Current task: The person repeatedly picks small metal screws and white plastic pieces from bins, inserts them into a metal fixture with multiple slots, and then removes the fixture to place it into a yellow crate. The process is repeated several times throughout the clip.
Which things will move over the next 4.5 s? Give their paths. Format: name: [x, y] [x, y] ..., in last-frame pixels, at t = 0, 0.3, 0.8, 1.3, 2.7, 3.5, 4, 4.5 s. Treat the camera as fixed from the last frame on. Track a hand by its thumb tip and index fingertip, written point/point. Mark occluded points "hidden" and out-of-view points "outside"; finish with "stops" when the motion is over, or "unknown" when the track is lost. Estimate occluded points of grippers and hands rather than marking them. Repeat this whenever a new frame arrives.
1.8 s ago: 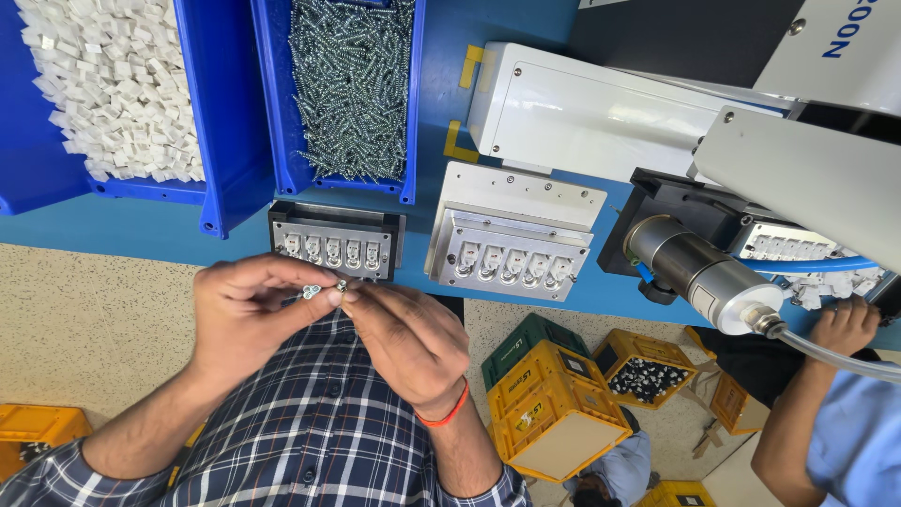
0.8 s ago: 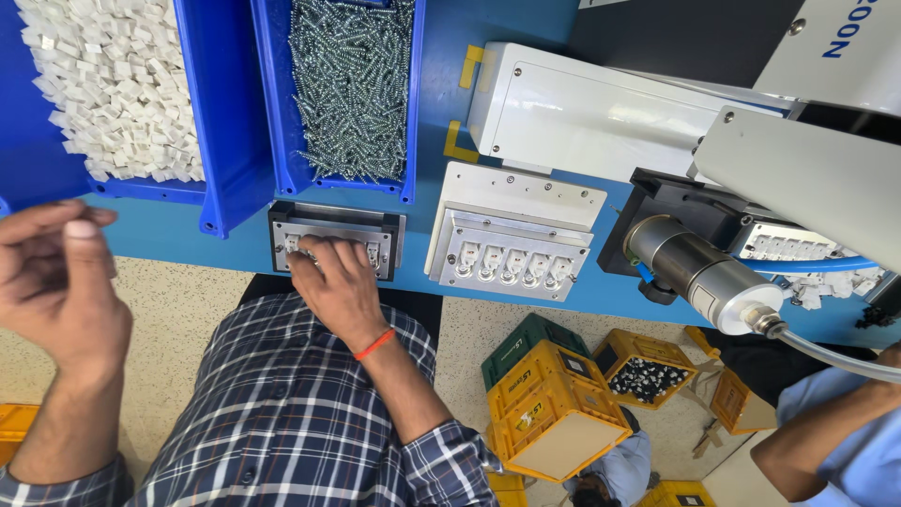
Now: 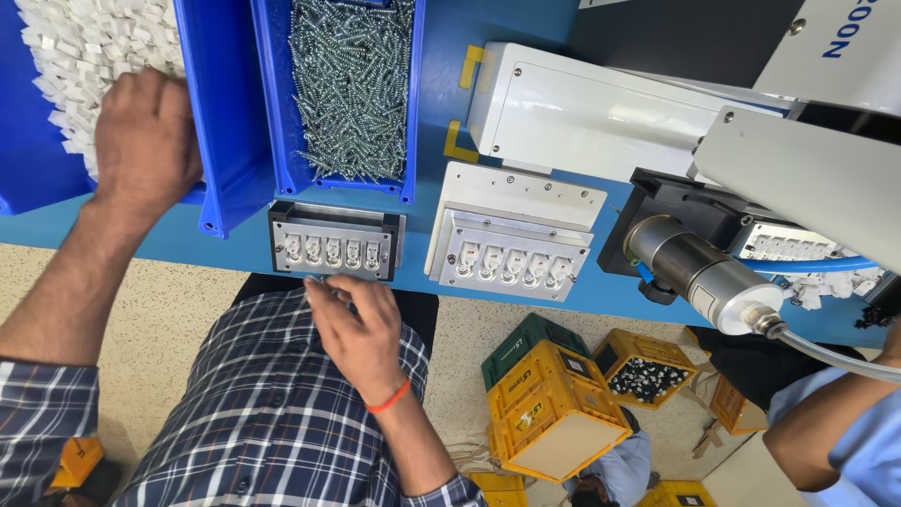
handful of white plastic pieces: hidden [129, 104] [107, 150] [90, 206] [164, 264] [250, 284] [293, 280] [278, 270]
left hand: [197, 115]/[179, 95] [84, 62]/[123, 48] [62, 120]/[64, 131] [53, 204]/[54, 200] [164, 244]/[177, 239] [247, 275]/[264, 272] [298, 284]/[311, 264] [279, 253]/[303, 254]
right hand: [309, 299]/[308, 281] [331, 314]/[335, 300] [299, 325]/[311, 302] [130, 254]/[118, 216] [374, 263]/[377, 252] [372, 257]/[373, 247] [314, 297]/[322, 270] [358, 262]/[360, 249]

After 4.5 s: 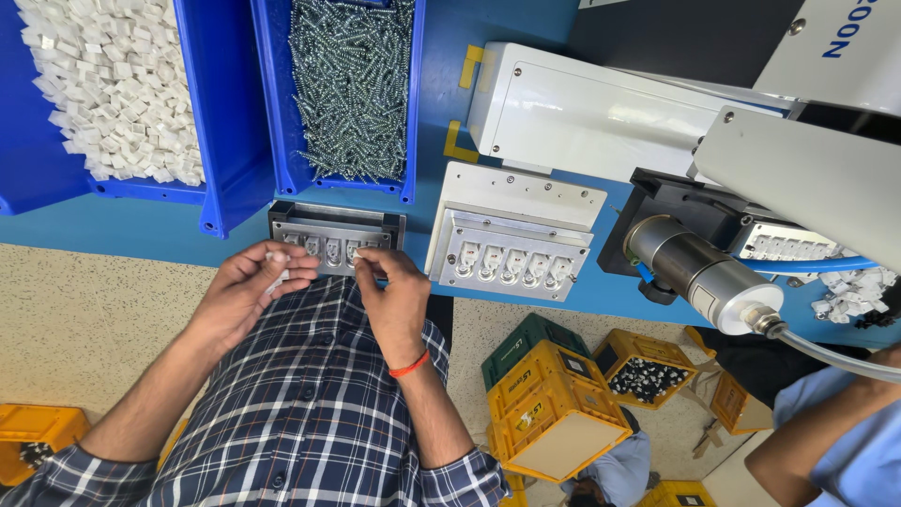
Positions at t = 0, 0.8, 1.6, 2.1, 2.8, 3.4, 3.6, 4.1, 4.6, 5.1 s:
handful of white plastic pieces: [277, 270] [271, 277] [271, 261] [256, 272] [269, 279] [251, 279] [247, 281] hidden hidden hidden
left hand: [278, 253]/[302, 255] [269, 268]/[288, 256] [274, 256]/[298, 256] [251, 269]/[264, 256] [267, 280]/[280, 262] [240, 270]/[261, 262] [236, 269]/[260, 261] [245, 287]/[268, 254] [132, 212]/[99, 163] [207, 252]/[206, 241]
right hand: [358, 262]/[360, 250] [354, 248]/[351, 244] [340, 258]/[332, 247] [333, 249]/[330, 241] [290, 281]/[282, 268] [312, 252]/[310, 244] [313, 244]/[310, 240] [259, 290]/[249, 278] [301, 256]/[294, 243] [290, 247]/[287, 241]

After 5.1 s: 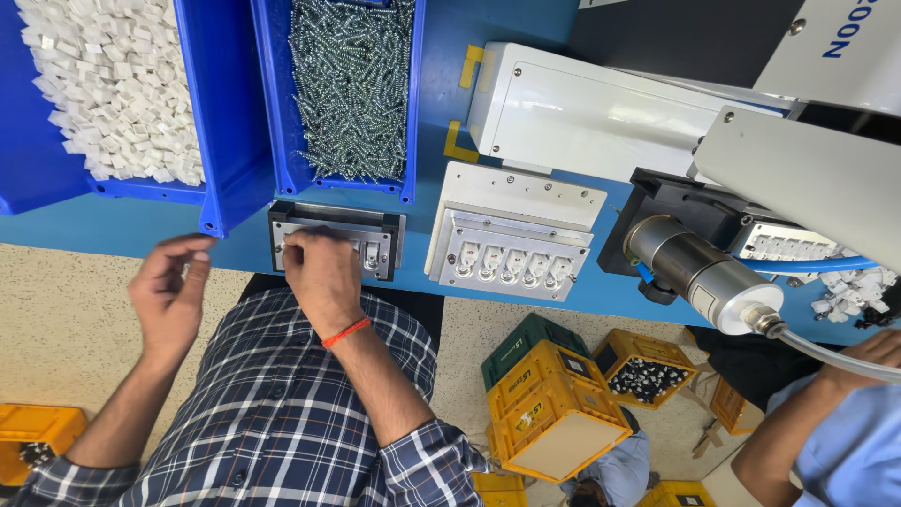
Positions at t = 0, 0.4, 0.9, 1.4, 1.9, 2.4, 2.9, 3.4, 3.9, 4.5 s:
three white plastic housings: [302, 250] [302, 250] [302, 250] [302, 250] [302, 250] [302, 250] [325, 255] [266, 271] hidden hidden
left hand: [206, 254]/[205, 243] [277, 262]/[275, 242] [282, 253]/[283, 240] [281, 251]/[282, 243] [282, 250]/[284, 242] [286, 262]/[280, 242] [327, 272]/[321, 247] [242, 254]/[269, 255] [115, 224]/[151, 202] [163, 256]/[148, 247]
right hand: [288, 249]/[285, 243] [291, 251]/[288, 240] [290, 248]/[289, 243] [288, 247]/[288, 246] [290, 246]/[291, 244] [300, 264]/[305, 248] [352, 270]/[352, 252] [374, 262]/[367, 242] [628, 265]/[629, 246] [418, 237]/[417, 211]

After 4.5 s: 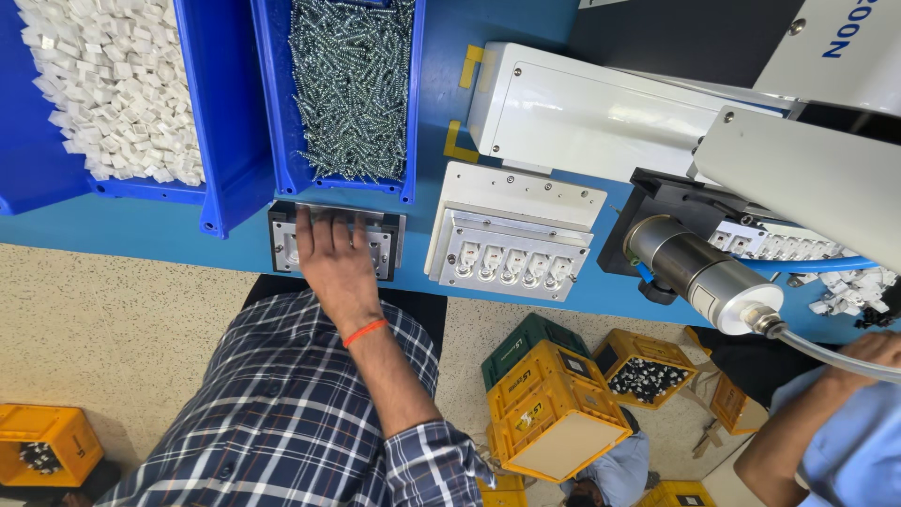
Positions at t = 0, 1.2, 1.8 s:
slotted metal fixture plate: [332, 251] [669, 296] [677, 305]
slotted metal fixture plate: [514, 263] [516, 315] [343, 256]
slotted metal fixture plate: [738, 241] hidden [552, 309]
left hand: [158, 253]/[142, 244] [454, 311]/[480, 282] [335, 285]/[349, 228]
right hand: [416, 235]/[414, 209] [698, 239]/[712, 237] [553, 331]/[582, 277]

